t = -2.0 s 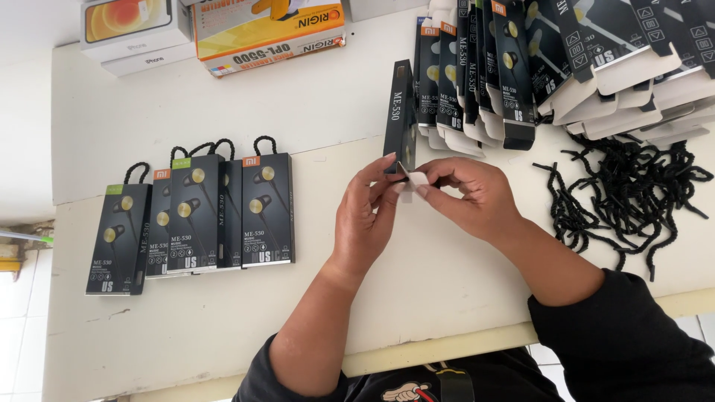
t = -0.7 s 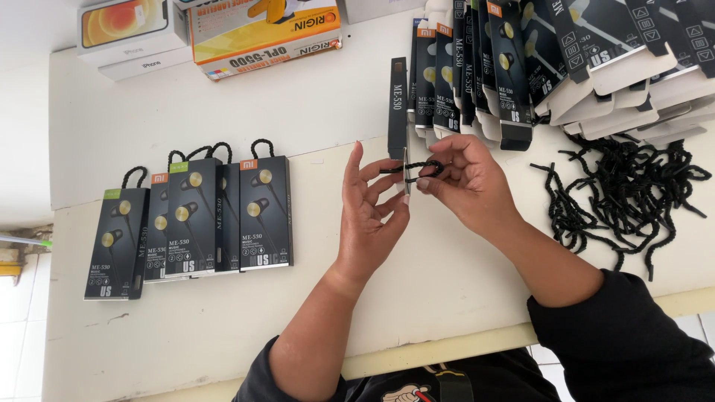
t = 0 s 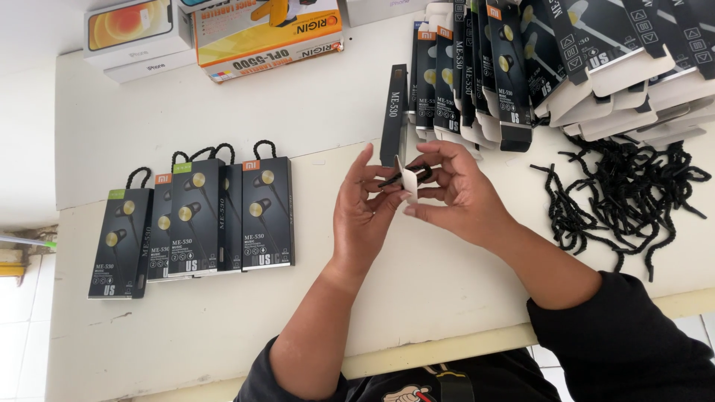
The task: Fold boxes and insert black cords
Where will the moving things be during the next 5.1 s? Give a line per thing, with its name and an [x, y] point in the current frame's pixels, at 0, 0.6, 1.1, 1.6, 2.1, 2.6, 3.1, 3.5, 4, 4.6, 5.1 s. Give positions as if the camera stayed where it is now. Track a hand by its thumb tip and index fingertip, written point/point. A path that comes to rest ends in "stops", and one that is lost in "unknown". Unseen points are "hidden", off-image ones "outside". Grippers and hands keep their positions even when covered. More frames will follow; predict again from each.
black ME-530 earphone box with green label: [395, 123] [404, 114] [395, 133] [400, 138] [400, 136] [423, 170] [424, 184] [428, 161] [403, 171] [400, 172] [397, 174]
black braided cord: [419, 172] [412, 175] [418, 186] [425, 202] [431, 197] [426, 145] [425, 175] [494, 124] [474, 142] [475, 125] [485, 131]
left hand: [404, 194]/[363, 148] [422, 204]/[361, 147] [415, 206]/[417, 166] [419, 211]/[417, 167] [420, 215]/[423, 171] [424, 215]/[351, 175] [414, 211]/[394, 192] [366, 173]/[376, 162] [363, 174]/[357, 169] [360, 172]/[354, 170] [360, 171]/[350, 167]
right hand: [410, 212]/[420, 147] [433, 181]/[445, 129] [424, 197]/[424, 156] [430, 191]/[431, 157] [432, 179]/[436, 159] [428, 192]/[436, 161] [456, 194]/[459, 186] [477, 174]/[503, 160] [480, 150]/[499, 130] [468, 155]/[485, 149] [464, 160]/[484, 147]

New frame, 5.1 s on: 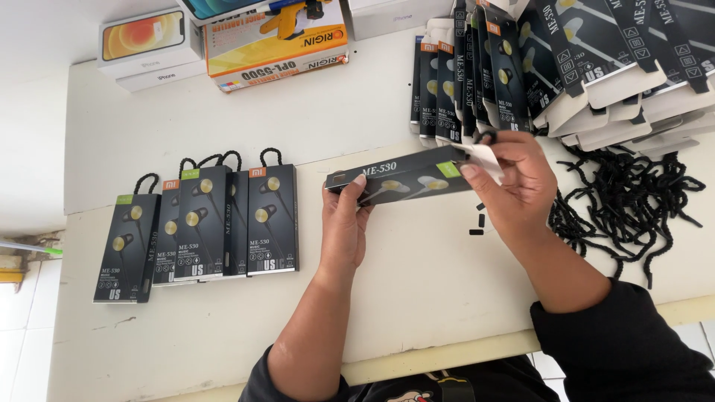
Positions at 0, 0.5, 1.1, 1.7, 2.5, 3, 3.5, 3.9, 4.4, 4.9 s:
black ME-530 earphone box with green label: [400, 179] [401, 177] [392, 175] [394, 173] [418, 176] [416, 169] [466, 187] [469, 190] [465, 190] [310, 217]
black braided cord: [486, 137] [480, 138] hidden hidden [503, 135] [493, 123] [555, 124] [526, 128] [499, 128] [302, 142]
left hand: [364, 175]/[354, 172] [368, 178]/[353, 179] [342, 176]/[337, 180] [346, 183]/[341, 185] [382, 180]/[367, 161] [378, 180]/[360, 162] [396, 198]/[391, 159] [427, 211]/[431, 175] [452, 266]/[481, 228] [309, 281]/[331, 253]
right hand: [466, 165]/[485, 153] [472, 155]/[484, 154] [460, 164]/[471, 151] [449, 173]/[462, 156] [496, 143]/[521, 111] [507, 126]/[515, 99] [524, 128]/[525, 124] [541, 136]/[524, 111] [507, 149]/[500, 128] [336, 177]/[323, 159]

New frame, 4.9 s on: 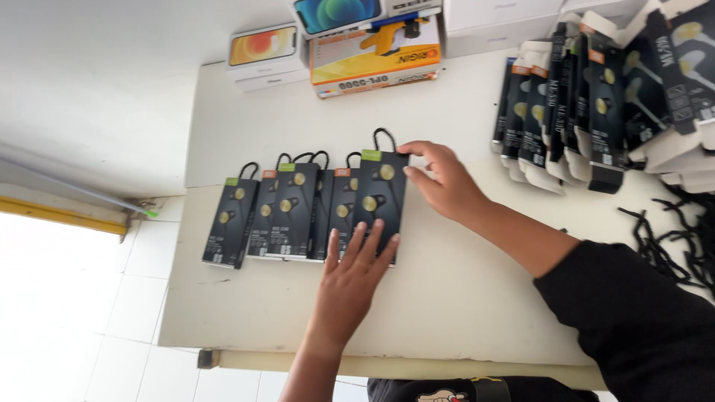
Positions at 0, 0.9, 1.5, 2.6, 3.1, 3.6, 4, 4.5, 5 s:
black ME-530 earphone box with green label: [380, 203] [341, 189] stops
black braided cord: [383, 133] [346, 120] stops
black ME-530 earphone box with green label: [641, 92] [641, 92] [601, 79] [514, 127] [574, 91] [540, 112] [513, 131] [511, 123] [533, 138]
left hand: [372, 262]/[396, 239] [414, 264]/[392, 214] [583, 106]/[566, 100] [460, 158]/[465, 145] [482, 166]/[443, 135] [468, 156]/[457, 142] [460, 156]/[452, 145] [483, 172]/[477, 152] [490, 186]/[486, 165]
right hand: [409, 169]/[399, 151] [398, 177]/[390, 158] [555, 150]/[571, 115] [528, 157]/[533, 133] [600, 120]/[600, 119] [582, 130]/[597, 119] [572, 140]/[598, 107] [534, 161]/[533, 162] [539, 154]/[531, 153]

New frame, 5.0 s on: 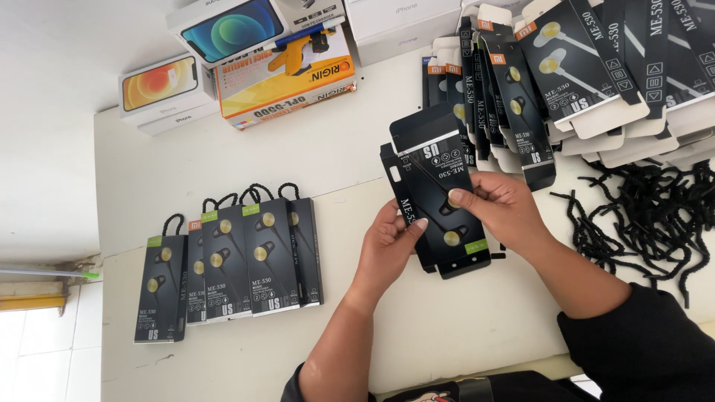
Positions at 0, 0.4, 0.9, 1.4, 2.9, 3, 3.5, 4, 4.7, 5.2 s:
black ME-530 earphone box with green label: [438, 192] [437, 178] [430, 182] [439, 192] [407, 212] [409, 207] [428, 204] [442, 195] [479, 147] [423, 174]
left hand: [419, 223]/[412, 200] [430, 221]/[387, 178] [427, 221]/[401, 191] [433, 226]/[422, 205] [372, 203]/[366, 195] [389, 207]/[365, 179] [433, 224]/[422, 208] [437, 245]/[429, 227] [345, 217]/[370, 180] [391, 204]/[385, 197]
right hand: [454, 191]/[447, 190] [466, 184]/[446, 173] [458, 196]/[450, 177] [459, 187]/[464, 182] [444, 218]/[434, 208] [445, 211]/[439, 207] [447, 197]/[440, 177] [461, 185]/[458, 165] [531, 144]/[533, 142] [473, 179]/[477, 168]

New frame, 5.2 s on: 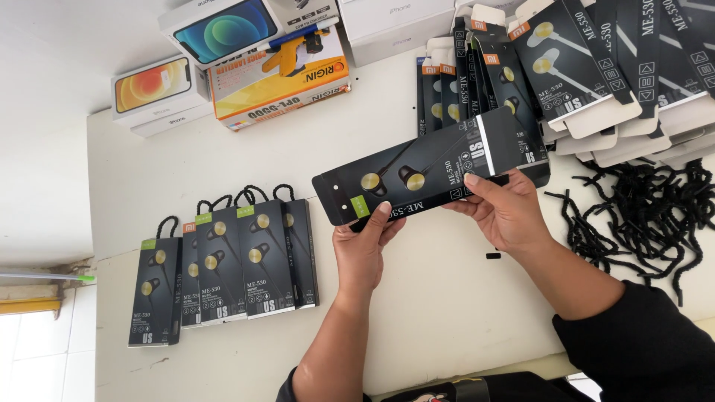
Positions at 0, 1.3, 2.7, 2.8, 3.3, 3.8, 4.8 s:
black ME-530 earphone box with green label: [419, 173] [412, 188] [423, 208] [423, 206] [403, 189] [397, 190] [396, 161]
left hand: [387, 204]/[382, 196] [410, 217]/[407, 209] [406, 217]/[398, 191] [407, 217]/[398, 191] [371, 209]/[369, 181] [385, 204]/[360, 177] [379, 185]/[379, 161]
right hand: [469, 178]/[472, 167] [437, 210]/[437, 185] [434, 214]/[429, 199] [434, 212]/[429, 198] [438, 204]/[431, 185] [436, 211]/[425, 182] [432, 188]/[431, 155]

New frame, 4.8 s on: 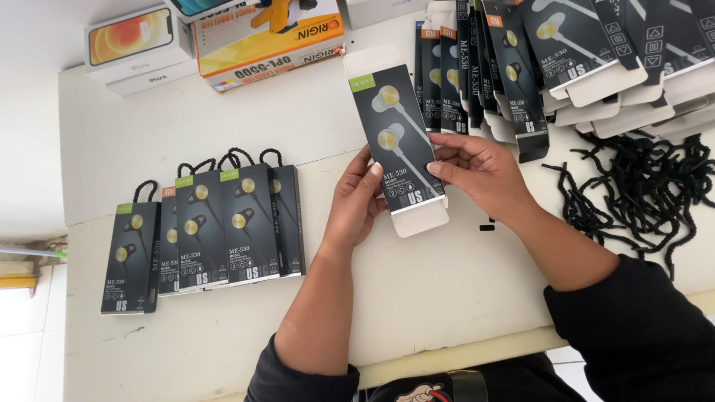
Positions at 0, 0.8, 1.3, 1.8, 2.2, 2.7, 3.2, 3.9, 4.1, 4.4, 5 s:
black ME-530 earphone box with green label: [397, 141] [394, 147] [386, 145] [392, 146] [398, 148] [368, 141] [392, 151] [383, 154] [391, 160] [394, 162] [380, 153]
left hand: [379, 165]/[379, 142] [375, 163]/[377, 144] [381, 168]/[367, 145] [391, 174]/[375, 150] [396, 178]/[379, 154] [351, 163]/[353, 146] [376, 169]/[377, 150] [361, 169]/[370, 158] [365, 168]/[382, 163] [369, 170]/[385, 163] [356, 166]/[404, 163]
right hand: [433, 169]/[433, 136] [438, 199]/[424, 174] [411, 222]/[410, 195] [411, 217]/[401, 213] [409, 222]/[406, 217] [417, 216]/[414, 202] [411, 205]/[422, 202] [410, 224]/[409, 199] [410, 223]/[407, 203] [415, 214]/[410, 206] [411, 231]/[414, 196]

